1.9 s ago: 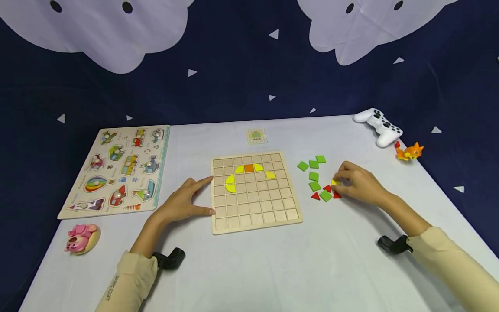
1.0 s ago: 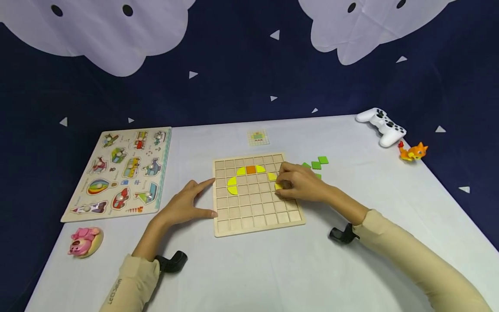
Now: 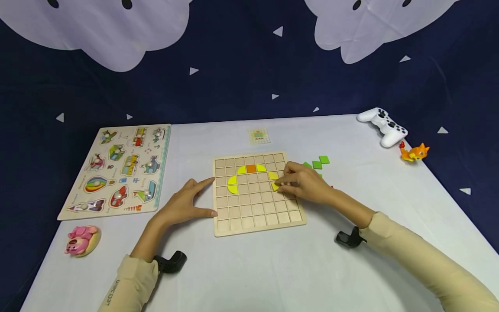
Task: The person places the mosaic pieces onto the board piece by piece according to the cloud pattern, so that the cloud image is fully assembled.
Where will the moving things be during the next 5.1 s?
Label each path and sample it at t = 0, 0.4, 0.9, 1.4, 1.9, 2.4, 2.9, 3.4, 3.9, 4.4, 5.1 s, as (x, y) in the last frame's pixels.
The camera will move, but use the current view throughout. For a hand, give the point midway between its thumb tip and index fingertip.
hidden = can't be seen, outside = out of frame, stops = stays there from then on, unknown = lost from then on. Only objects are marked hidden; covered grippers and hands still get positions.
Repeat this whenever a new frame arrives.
green square tile: (306, 165) (306, 165) (306, 165) (306, 165) (290, 166) (247, 178) (241, 180) stops
green square tile: (317, 165) (317, 165) (317, 165) (317, 165) (317, 165) (317, 165) (317, 165) (317, 165) (317, 165) (318, 166) (295, 165)
right hand: (279, 188) (278, 192) (282, 185) (309, 170) (294, 169) (251, 179) (246, 181) (273, 166) (319, 165) (321, 166) (299, 168)

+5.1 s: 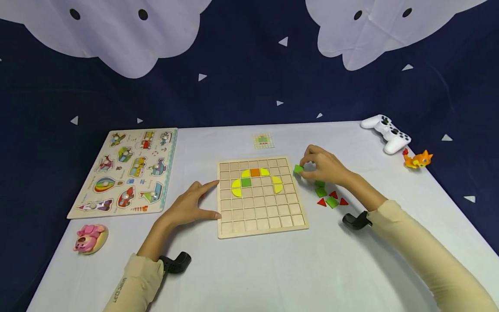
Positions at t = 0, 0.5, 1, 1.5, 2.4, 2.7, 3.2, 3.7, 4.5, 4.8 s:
green square tile: (299, 169) (265, 179) (256, 181) stops
green square tile: (328, 165) (328, 165) (328, 165) (328, 165) (327, 165) (328, 166) (318, 165) (293, 169) (268, 179) (266, 179)
right hand: (302, 172) (268, 181) (259, 183) (269, 176) (331, 166) (332, 168) (322, 167) (297, 172) (270, 181) (269, 182)

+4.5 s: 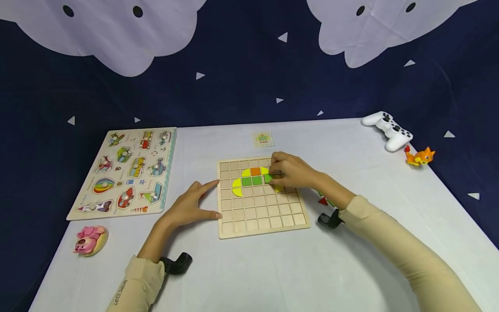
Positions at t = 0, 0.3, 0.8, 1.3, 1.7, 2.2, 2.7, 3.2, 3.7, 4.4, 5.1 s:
green square tile: hidden hidden hidden hidden (320, 180) (318, 181) (307, 179) (290, 179) (276, 184) (258, 191) (246, 190)
right hand: (271, 180) (270, 182) (280, 174) (316, 178) (323, 181) (320, 182) (309, 181) (292, 182) (277, 186) (259, 193) (249, 193)

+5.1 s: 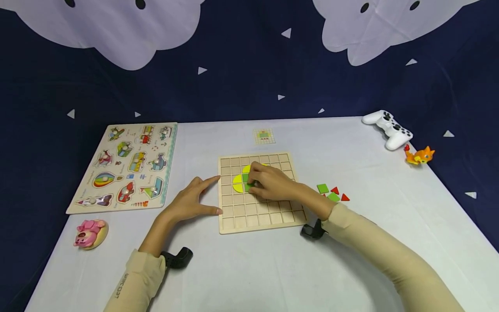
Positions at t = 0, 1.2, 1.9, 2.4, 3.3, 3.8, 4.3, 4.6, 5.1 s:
green square tile: (323, 188) hidden (322, 188) (319, 185) (279, 184) (263, 186) stops
right hand: (250, 189) (305, 184) (324, 189) (322, 188) (281, 187) (265, 188) (261, 189) (260, 188) (286, 187)

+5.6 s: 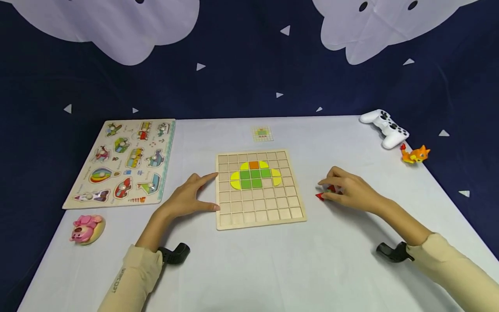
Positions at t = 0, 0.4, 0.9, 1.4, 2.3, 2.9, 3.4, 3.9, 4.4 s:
green square tile: hidden (330, 195) (328, 196) (326, 194) (282, 184) (267, 182) stops
right hand: (322, 192) (332, 195) (331, 198) (330, 197) (285, 186) (271, 185) (270, 185) (279, 180) (318, 181)

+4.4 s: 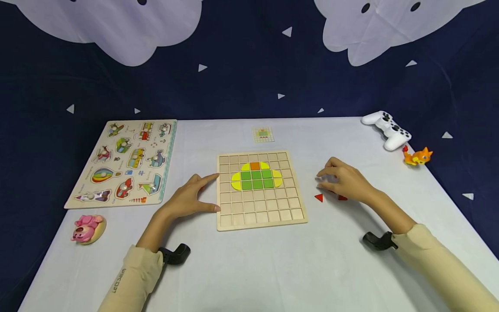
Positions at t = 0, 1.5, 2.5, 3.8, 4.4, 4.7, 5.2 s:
red triangle tile: hidden (314, 185) (261, 190) (247, 197) stops
right hand: (319, 182) (316, 187) (260, 194) (248, 198) (272, 193) (298, 193) (320, 197)

